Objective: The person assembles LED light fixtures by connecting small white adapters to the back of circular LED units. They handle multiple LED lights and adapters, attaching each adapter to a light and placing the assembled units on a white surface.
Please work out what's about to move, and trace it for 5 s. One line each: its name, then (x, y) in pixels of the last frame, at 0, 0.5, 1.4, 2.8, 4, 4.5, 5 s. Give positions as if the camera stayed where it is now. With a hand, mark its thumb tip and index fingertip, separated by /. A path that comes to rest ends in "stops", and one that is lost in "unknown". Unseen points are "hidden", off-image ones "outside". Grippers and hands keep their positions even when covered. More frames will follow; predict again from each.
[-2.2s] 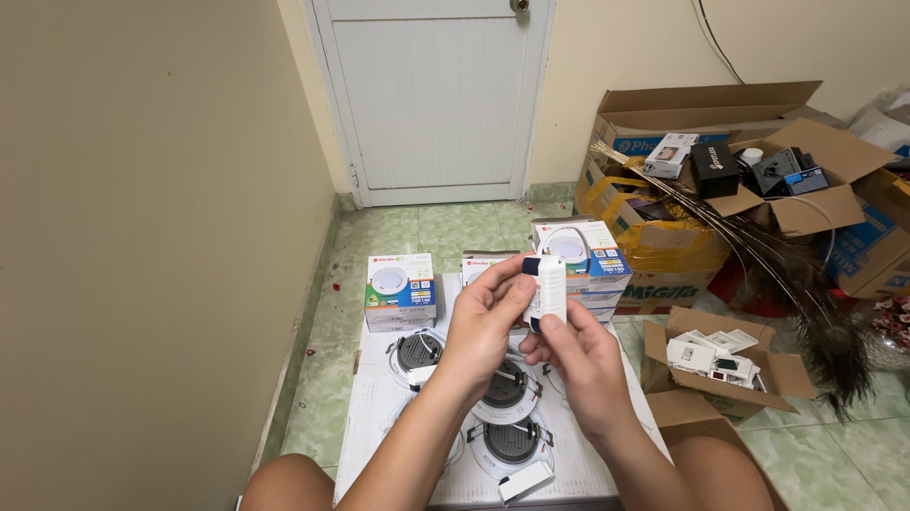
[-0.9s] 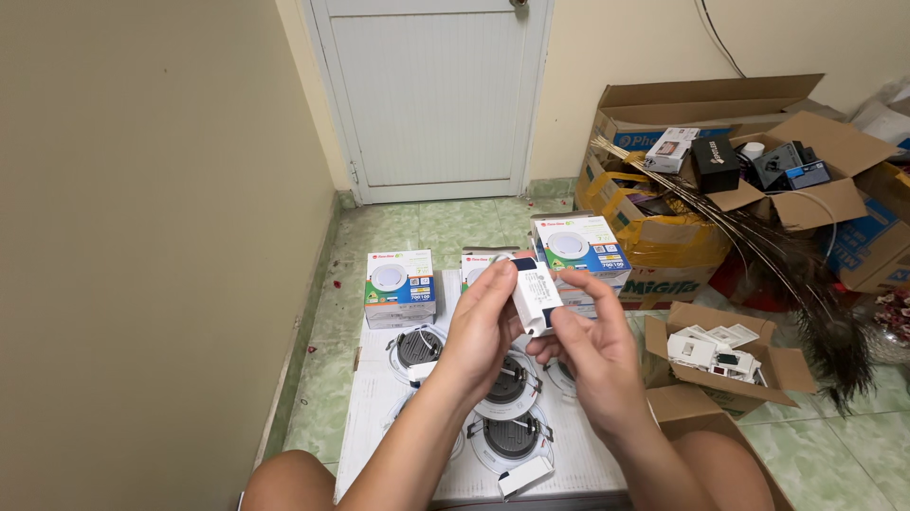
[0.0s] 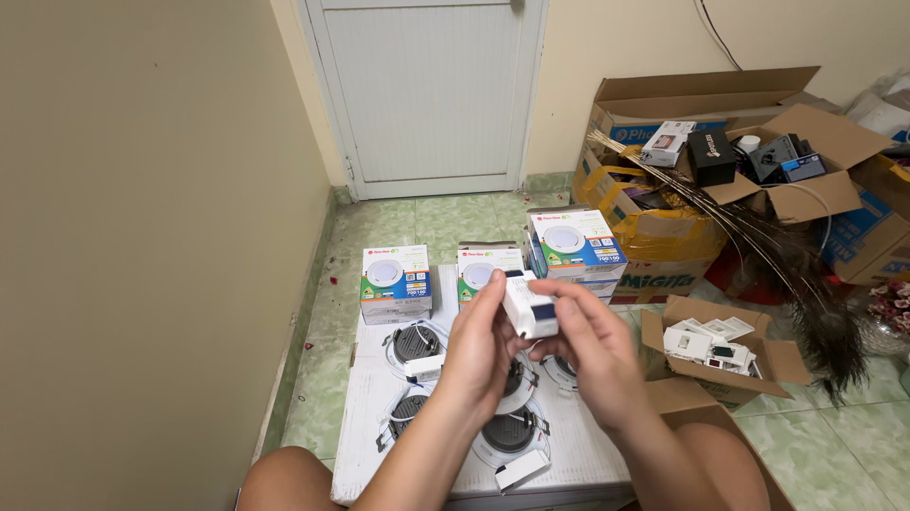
round LED downlight with white rim: (513, 382) (513, 382) (496, 374) (508, 362) (584, 382) (597, 389) (615, 398)
white rectangular LED driver with cable: (530, 305) (542, 299) (560, 442) (539, 378) (623, 419) (634, 432) (648, 450)
white, blue and green downlight box: (485, 267) (485, 267) (485, 267) (485, 267) (497, 259) (487, 262) (494, 319)
left hand: (502, 274)/(516, 296) (531, 296)/(554, 271) (454, 359)/(452, 373) (476, 377)/(479, 372) (492, 261)/(458, 252) (481, 271)/(446, 265) (462, 349)/(479, 303)
right hand: (560, 306)/(533, 288) (546, 330)/(557, 300) (564, 444)/(553, 438) (549, 397)/(566, 361) (630, 421)/(610, 403) unknown

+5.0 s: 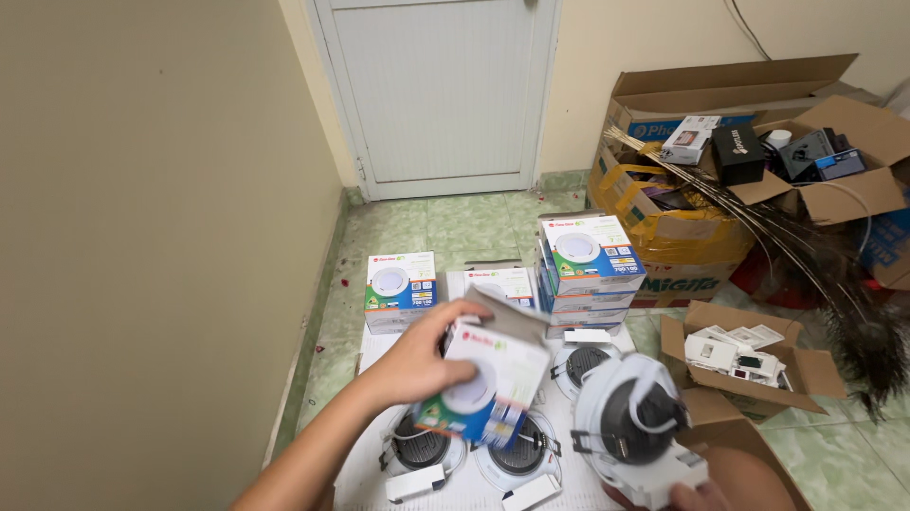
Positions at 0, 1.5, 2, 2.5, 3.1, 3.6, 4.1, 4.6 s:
round LED downlight with white rim: (631, 417) (559, 359) (549, 371) (558, 374) (517, 399) (509, 406) hidden hidden
white rectangular LED driver with cable: (668, 476) (595, 411) (598, 407) (616, 394) (572, 402) (557, 414) hidden hidden
white, blue and green downlight box: (483, 380) (486, 451) (493, 450) (525, 418) (520, 417) (517, 415) (511, 399) (513, 406)
left hand: (465, 369)/(484, 319) (494, 367)/(510, 352) (494, 376)/(515, 346) (530, 382)/(530, 321) (484, 411)/(478, 360) (487, 425)/(487, 374) (478, 367)/(459, 333) (482, 369)/(470, 356)
right hand: (657, 478)/(634, 438) (589, 425)/(580, 388) (584, 424)/(573, 391) (597, 426)/(587, 365) (560, 432)/(553, 381) (551, 443)/(543, 401) (667, 432)/(651, 408) (652, 447)/(640, 427)

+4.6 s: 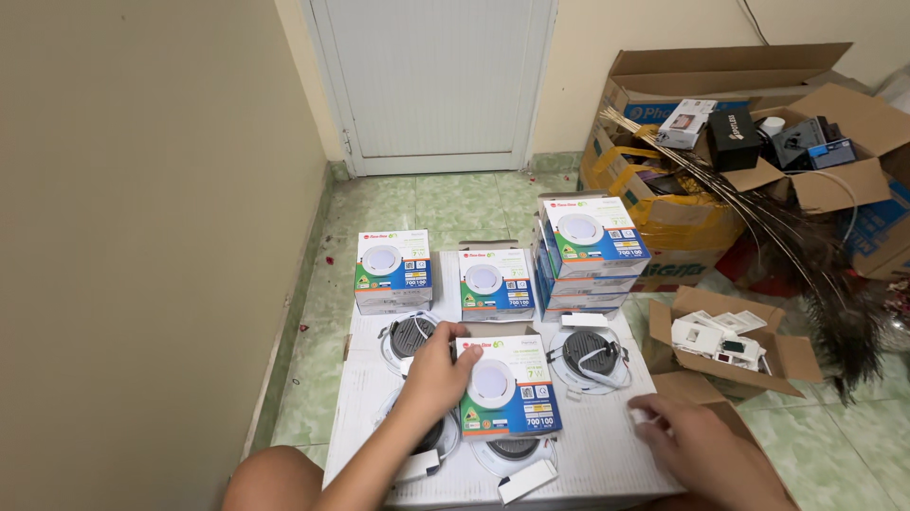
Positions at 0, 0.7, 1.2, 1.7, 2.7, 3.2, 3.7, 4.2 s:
white, blue and green downlight box: (506, 386) (501, 358) stops
small white wire connector: (638, 416) (512, 298) (507, 290) (510, 295) stops
left hand: (475, 348)/(464, 335) (509, 314)/(506, 285) (501, 300)/(501, 275) (509, 300)/(507, 277) (510, 304)/(508, 278) (510, 304)/(509, 281) (510, 305)/(513, 286) (507, 304)/(507, 276)
right hand: (642, 427)/(631, 407) (521, 317)/(513, 291) (521, 308)/(515, 282) (517, 315)/(516, 285) (528, 315)/(522, 295) (528, 318)/(527, 305) (529, 311)/(523, 312) (526, 316)/(523, 297)

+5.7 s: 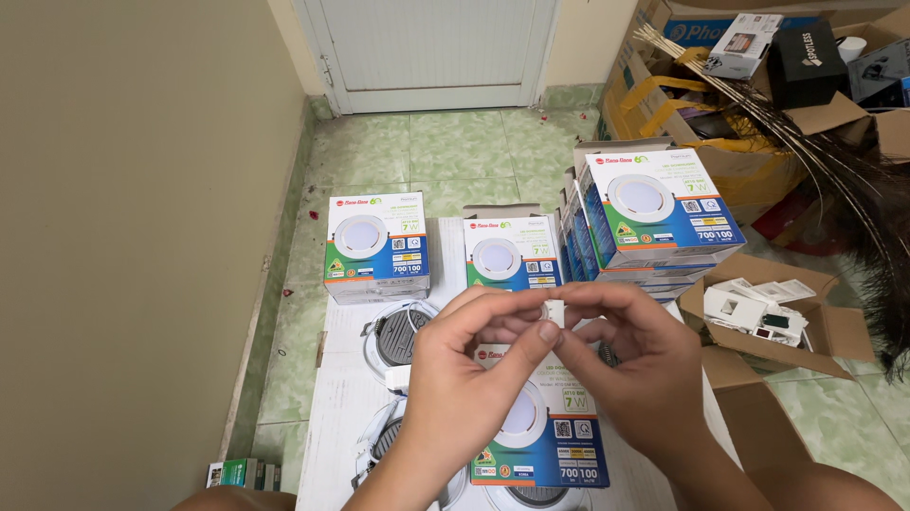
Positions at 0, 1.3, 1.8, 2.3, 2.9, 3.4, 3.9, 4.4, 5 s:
round LED downlight with white rim: hidden hidden hidden hidden hidden (529, 302) (527, 306) (529, 314) (501, 331)
white, blue and green downlight box: (545, 423) (545, 423) (545, 423) (545, 423) (537, 412) (531, 319) (536, 312) (532, 317) (531, 318)
small white wire connector: (553, 312) (555, 313) (552, 316) (555, 316) (588, 348) (618, 325) (608, 296) (591, 316) hidden
left hand: (554, 331)/(554, 295) (557, 336)/(544, 312) (560, 336)/(546, 311) (538, 328)/(530, 309) (506, 399)/(477, 365) (494, 335)/(477, 282) (486, 332)/(480, 284) (494, 309)/(484, 293) (482, 290)/(492, 309)
right hand: (552, 335)/(563, 302) (551, 336)/(567, 295) (553, 339)/(562, 306) (553, 339)/(568, 305) (586, 361)/(586, 351) (624, 344)/(631, 318) (609, 322)/(623, 283) (600, 338)/(604, 306) (530, 351)/(509, 331)

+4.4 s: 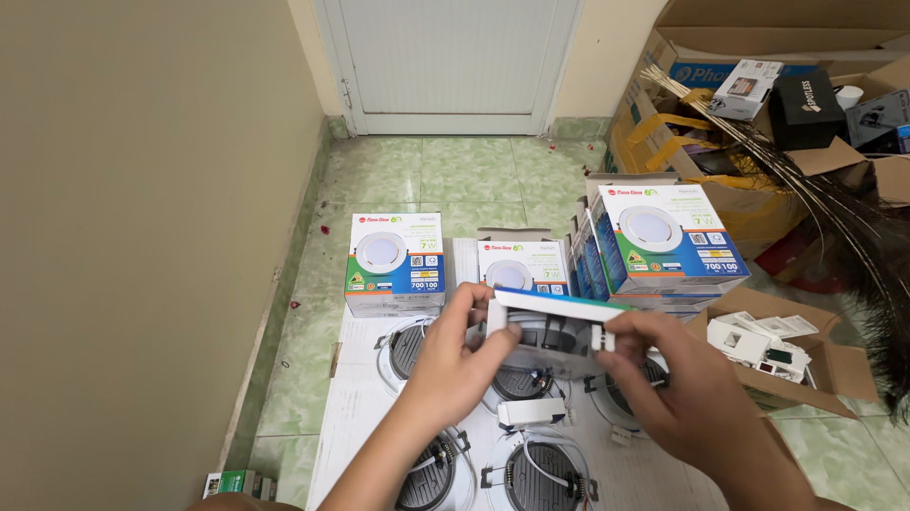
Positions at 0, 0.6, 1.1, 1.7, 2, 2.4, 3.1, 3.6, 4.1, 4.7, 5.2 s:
round LED downlight with white rim: (543, 334) (517, 348) hidden hidden hidden hidden hidden hidden hidden hidden hidden
white, blue and green downlight box: (549, 335) (549, 336) (556, 341) (558, 333) (556, 334) (560, 335) (384, 243) (379, 233) (392, 239) stops
left hand: (510, 327)/(500, 311) (500, 308)/(508, 327) (492, 321)/(511, 318) (514, 338)/(527, 320) (514, 346)/(524, 326) (520, 368)/(501, 301) (347, 224)/(352, 240) (349, 221)/(336, 247) (418, 310)/(420, 303) (506, 482)/(506, 463) outside/(511, 453)
right hand: (611, 360)/(615, 329) (546, 368)/(526, 348) (647, 343)/(640, 305) (597, 349)/(594, 336) (592, 360)/(589, 342) (590, 362)/(601, 330) (603, 367)/(617, 326) (616, 366)/(621, 331) (626, 421)/(627, 391) outside outside/(572, 501)

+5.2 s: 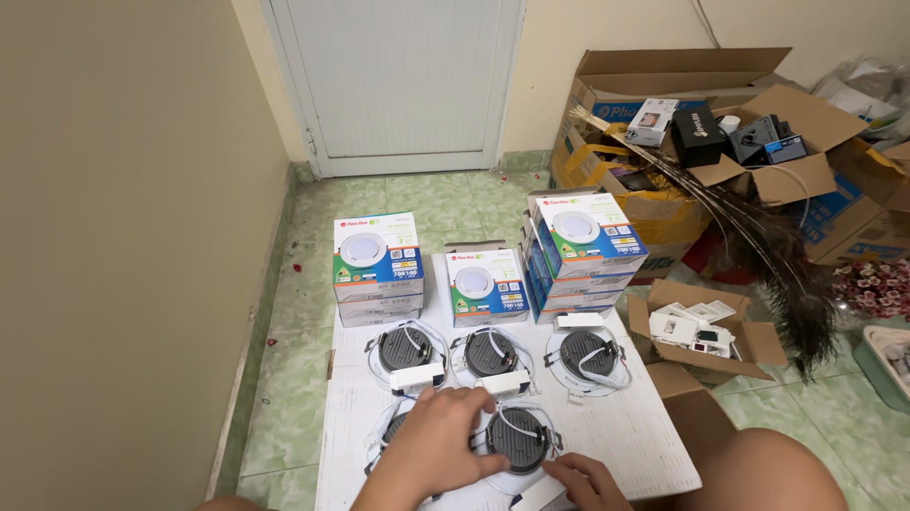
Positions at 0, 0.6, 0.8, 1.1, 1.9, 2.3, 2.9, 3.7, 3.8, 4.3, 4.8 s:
round LED downlight with wired driver: (587, 356) (587, 356) (587, 356) (587, 356) (590, 370) (591, 371) (587, 382) (557, 334) (554, 325) (517, 289) (501, 282)
left hand: (506, 467)/(489, 418) (486, 410)/(476, 409) (479, 402)/(473, 407) (493, 391)/(488, 395) (556, 419)/(545, 402) (541, 382)/(543, 369) (532, 363)/(542, 359) (498, 349)/(500, 359) (495, 343)/(485, 353) (477, 305)/(489, 298) (455, 292)/(450, 282)
right hand: (554, 509)/(546, 468) (631, 429)/(628, 402) (644, 384)/(634, 370) (625, 329)/(615, 325) (609, 360)/(599, 346) (614, 330)/(593, 323) (614, 332)/(605, 324) (615, 358)/(621, 316) (594, 354)/(601, 317) (568, 289)/(562, 275) (551, 297)/(549, 275)

